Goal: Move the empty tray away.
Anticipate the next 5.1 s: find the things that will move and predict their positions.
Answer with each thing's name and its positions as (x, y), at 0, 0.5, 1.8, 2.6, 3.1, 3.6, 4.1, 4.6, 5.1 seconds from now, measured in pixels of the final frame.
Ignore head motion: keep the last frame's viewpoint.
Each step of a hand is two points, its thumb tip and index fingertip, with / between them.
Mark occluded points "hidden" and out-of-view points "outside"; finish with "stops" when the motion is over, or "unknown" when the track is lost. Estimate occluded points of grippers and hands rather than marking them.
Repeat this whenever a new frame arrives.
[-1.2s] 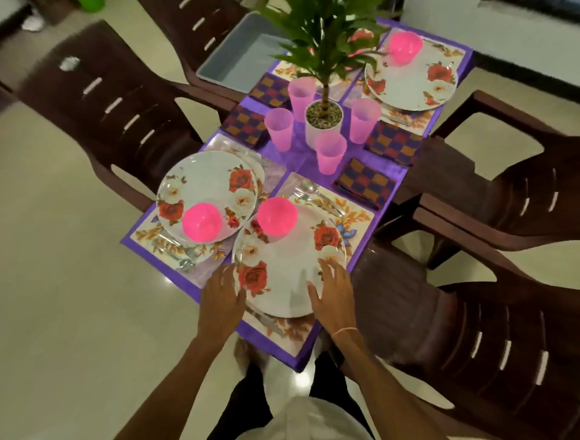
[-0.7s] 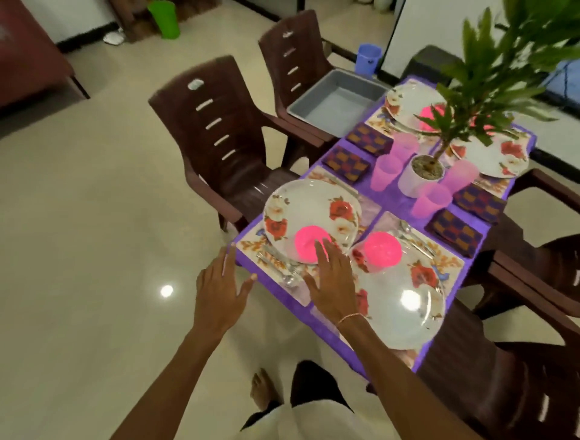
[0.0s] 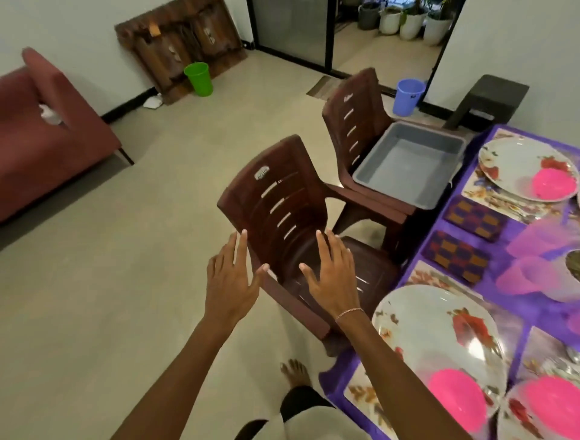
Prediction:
gray plastic tray: (410, 164) (410, 164) (410, 164) (410, 164) (410, 164) (410, 164) (410, 162) (407, 163) (414, 135)
left hand: (264, 263)/(242, 232) (209, 160)/(196, 137) (334, 36)/(347, 14) outside outside (478, 81)/(503, 87) (454, 137)/(464, 150) (461, 142)/(467, 151) (464, 110)/(474, 115)
right hand: (304, 262)/(321, 233) (247, 167)/(265, 148) (339, 44)/(360, 32) outside outside (456, 82)/(462, 92) (393, 132)/(377, 140) (383, 136)/(376, 141) (385, 108)/(378, 110)

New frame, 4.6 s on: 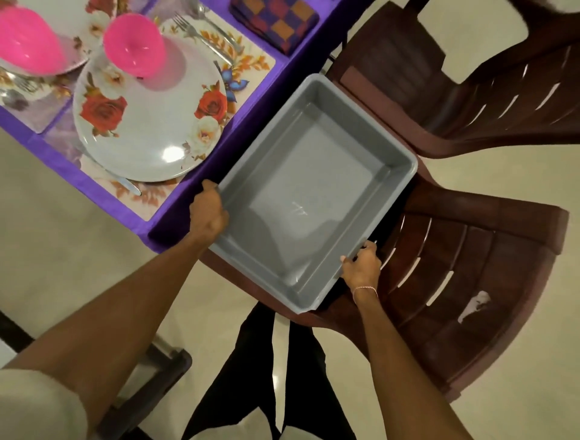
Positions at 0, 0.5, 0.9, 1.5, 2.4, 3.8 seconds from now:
gray plastic tray: (310, 192) (325, 181) (216, 144) outside outside (53, 439)
left hand: (215, 212)/(212, 190) (215, 234)/(203, 209) (45, 295)/(19, 280) outside outside outside
right hand: (343, 259)/(358, 247) (389, 257)/(409, 246) (313, 243)/(335, 214) outside outside outside

